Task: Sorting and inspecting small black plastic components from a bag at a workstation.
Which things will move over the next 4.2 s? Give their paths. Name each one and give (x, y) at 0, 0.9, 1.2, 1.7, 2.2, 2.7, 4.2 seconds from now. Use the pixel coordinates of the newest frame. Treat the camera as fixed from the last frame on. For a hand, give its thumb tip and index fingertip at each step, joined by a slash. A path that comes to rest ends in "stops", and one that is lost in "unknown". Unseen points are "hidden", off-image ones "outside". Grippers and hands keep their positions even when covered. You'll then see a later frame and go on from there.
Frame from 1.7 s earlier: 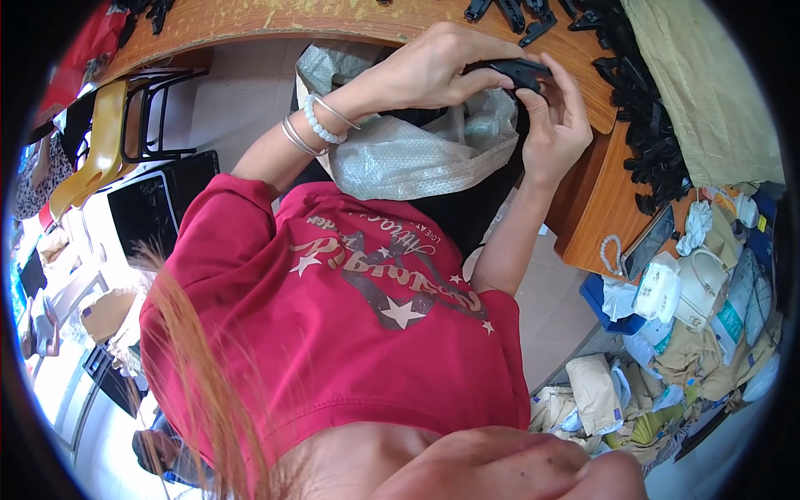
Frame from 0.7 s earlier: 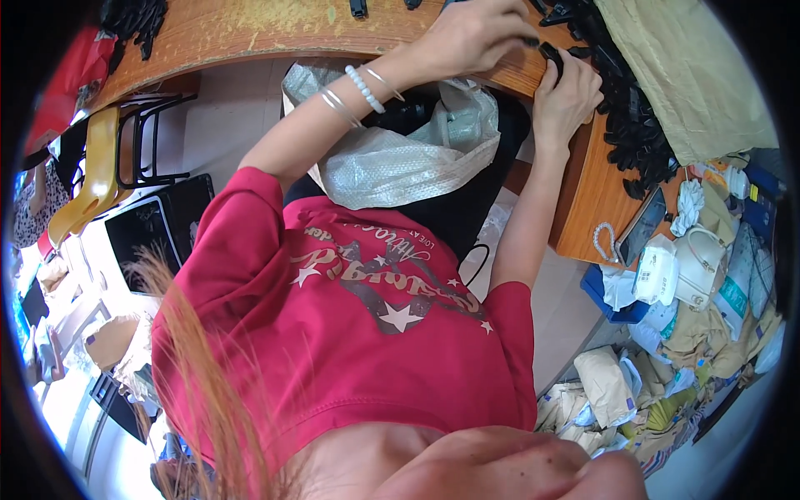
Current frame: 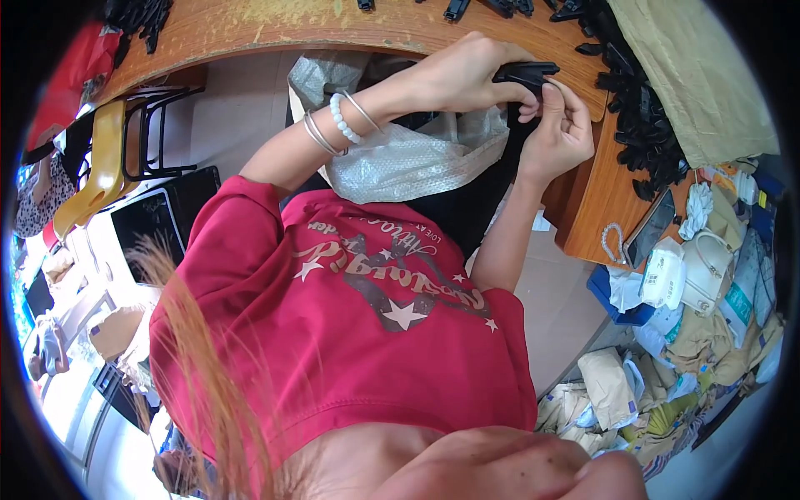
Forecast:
black plastic clip half: (528, 67) (428, 101) hidden hidden hidden hidden hidden
black plastic clip half: (528, 81) (429, 113) hidden hidden hidden hidden hidden
bunch of black plastic parts: (648, 135) (648, 135) (663, 154) (677, 151) (641, 90) (580, 43) (566, 58)
left hand: (526, 99)/(533, 66) (433, 115)/(423, 91) (526, 123)/(544, 111) (636, 166)/(662, 161) (604, 110)/(623, 106) (575, 94)/(602, 73) outside
right hand: (544, 82)/(546, 78) (632, 140)/(646, 142) (644, 132)/(658, 138) (669, 164)/(668, 156) (650, 116)/(650, 100) (625, 117)/(635, 105) (619, 110)/(625, 115)

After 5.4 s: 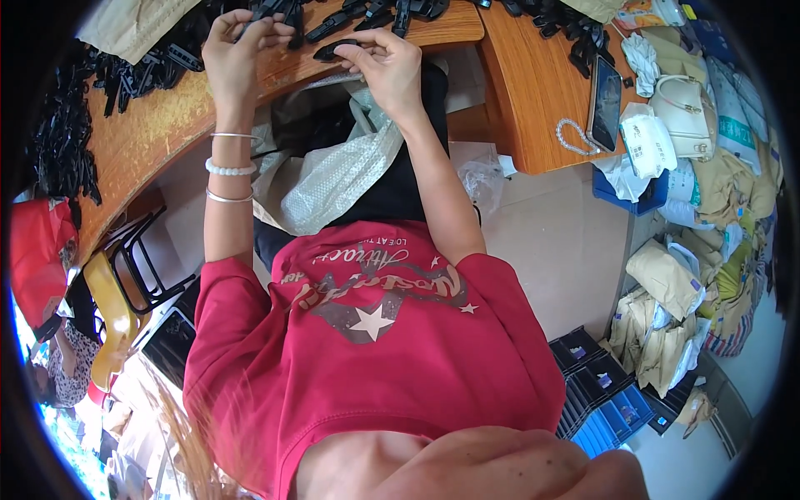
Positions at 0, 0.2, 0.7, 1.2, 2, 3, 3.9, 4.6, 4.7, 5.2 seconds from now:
black plastic clip half: (260, 15) (261, 27) (316, 46) (341, 68) hidden hidden hidden hidden hidden hidden
black plastic clip half: (335, 50) (333, 42) (326, 56) (343, 77) hidden hidden hidden hidden hidden hidden
black plastic clip half: hidden hidden hidden (288, 40) (289, 29) (315, 73) hidden hidden hidden hidden
black plastic clip half: hidden hidden hidden (390, 20) (357, 19) (315, 86) hidden hidden hidden hidden
black plastic clip half: hidden hidden hidden (318, 30) (318, 30) (318, 30) (311, 35) (292, 43) (304, 41) (314, 66)
left hand: (265, 18)/(257, 10) (244, 30)/(255, 25) (323, 64)/(327, 39) (341, 92)/(337, 63) (295, 26)/(277, 41) (318, 102)/(311, 72) (286, 14)/(274, 6) (279, 63)/(285, 45) (271, 58)/(291, 47) (293, 57)/(308, 55)
right hand: (341, 49)/(342, 40) (343, 43)/(339, 31) (339, 54)/(340, 45) (347, 80)/(354, 55) (373, 31)/(369, 20) (324, 86)/(329, 56) (331, 29)/(326, 13) (301, 47)/(295, 6) (301, 45)/(294, 12) (315, 60)/(320, 54)

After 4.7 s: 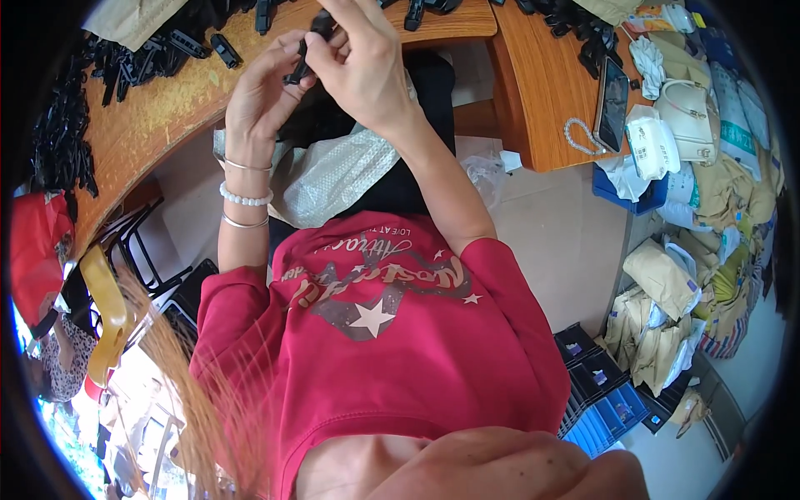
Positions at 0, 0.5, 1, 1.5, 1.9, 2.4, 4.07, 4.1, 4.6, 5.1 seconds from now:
black plastic clip half: (299, 66) (311, 53) (331, 55) (304, 63) hidden hidden hidden hidden hidden hidden
black plastic clip half: (321, 26) (328, 54) (332, 63) (310, 65) hidden hidden hidden hidden hidden hidden
black plastic clip half: hidden hidden hidden hidden (273, 20) (318, 37) hidden hidden hidden hidden
black plastic clip half: hidden hidden hidden (345, 8) (343, 19) (393, 17) hidden hidden hidden hidden
black plastic clip half: hidden hidden hidden hidden hidden hidden hidden hidden (248, 47) (308, 44)
black plastic clip half: hidden hidden hidden hidden hidden hidden hidden hidden (434, 19) (315, 59)
left hand: (282, 44)/(303, 34) (305, 44)/(319, 42) (330, 77)/(329, 51) (309, 58)/(311, 36) (281, 10)/(276, 4) (317, 28)/(314, 41) (318, 101)/(302, 84) (310, 93)/(292, 80) (262, 40)/(247, 33) (296, 37)/(310, 38)
right hand: (316, 31)/outside (329, 47)/(334, 42) (337, 66)/(345, 35) (338, 46)/(337, 35) (339, 24)/(352, 8) (402, 5)/outside (406, 20)/(425, 17) (412, 12)/(437, 10) (417, 22)/(428, 6) (324, 60)/(313, 40)

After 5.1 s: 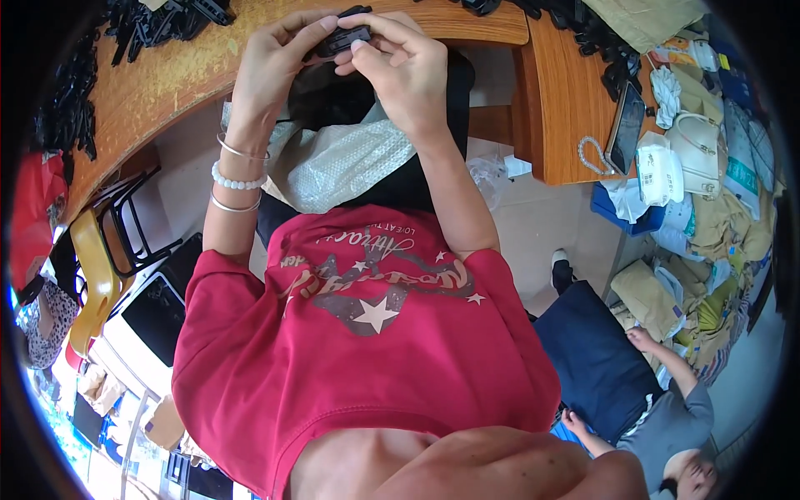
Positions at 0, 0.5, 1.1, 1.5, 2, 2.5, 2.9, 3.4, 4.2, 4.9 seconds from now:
black plastic clip half: (338, 25) (348, 36) (341, 53) hidden hidden hidden hidden hidden hidden hidden
black plastic clip half: (342, 41) (351, 49) (356, 55) hidden hidden hidden hidden hidden hidden hidden
black plastic clip half: hidden hidden hidden hidden outside (318, 8) (362, 19) (348, 36) hidden hidden
black plastic clip half: hidden hidden hidden (405, 2) outside outside (379, 29) (357, 42) hidden hidden
black plastic clip half: hidden hidden hidden hidden hidden hidden hidden hidden outside (357, 34)
black plastic clip half: hidden hidden hidden hidden hidden hidden hidden hidden outside (373, 40)
left hand: (326, 16)/(339, 19) (352, 62)/(348, 29) (344, 51)/(352, 36) outside outside (313, 4)/outside (364, 37)/(367, 27) (357, 54)/(355, 31) outside (366, 61)/(360, 24)
right hand: (353, 43)/(345, 22) (362, 51)/(366, 32) (364, 56)/(375, 40) (412, 11)/outside (361, 6)/outside (356, 7)/outside (388, 36)/(390, 17) (369, 44)/(377, 16) outside (378, 31)/(385, 9)

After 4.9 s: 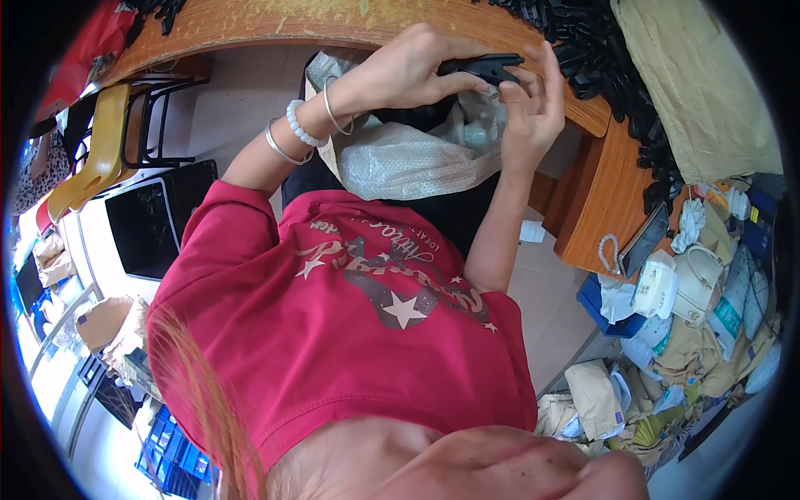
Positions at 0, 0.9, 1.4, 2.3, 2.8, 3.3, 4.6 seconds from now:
black plastic clip half: hidden hidden (494, 9) (529, 81) (488, 66) hidden hidden
black plastic clip half: hidden hidden (589, 81) (526, 95) (507, 87) hidden hidden
black plastic clip half: hidden hidden hidden hidden hidden (513, 9) (498, 76)
black plastic clip half: hidden hidden hidden hidden hidden (540, 61) (509, 92)
left hand: (478, 88)/(489, 54) (490, 11)/outside (491, 4)/outside (509, 104)/(523, 78) (514, 74)/(506, 73) outside (503, 109)/(511, 81)
right hand: (503, 69)/(515, 54) (603, 106)/(615, 88) (577, 81)/(586, 84) (536, 101)/(557, 87) (524, 92)/(536, 83) (522, 71)/(555, 61) (523, 106)/(532, 92)

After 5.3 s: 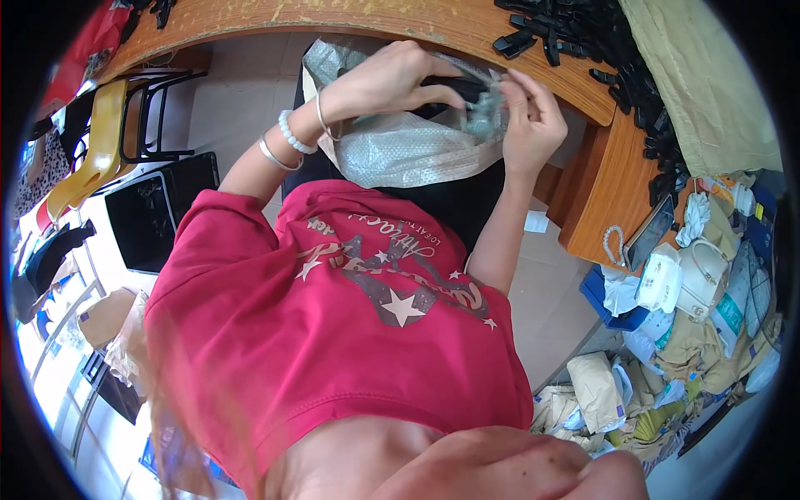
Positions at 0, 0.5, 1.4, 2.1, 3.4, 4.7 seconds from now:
black plastic clip half: (514, 44) (503, 33) (490, 41) (485, 53) hidden hidden
black plastic clip half: hidden hidden hidden hidden outside (444, 63)
black plastic clip half: hidden hidden hidden hidden (518, 32) (458, 69)
left hand: (455, 110)/(453, 75) outside (477, 24)/(492, 24) (481, 61)/(504, 27) outside (455, 84)/(460, 52)
right hand: (506, 81)/(511, 72) (503, 39)/(513, 27) (503, 51)/(509, 34) (497, 58)/(514, 32) (524, 42)/(533, 37) (521, 58)/(526, 51)

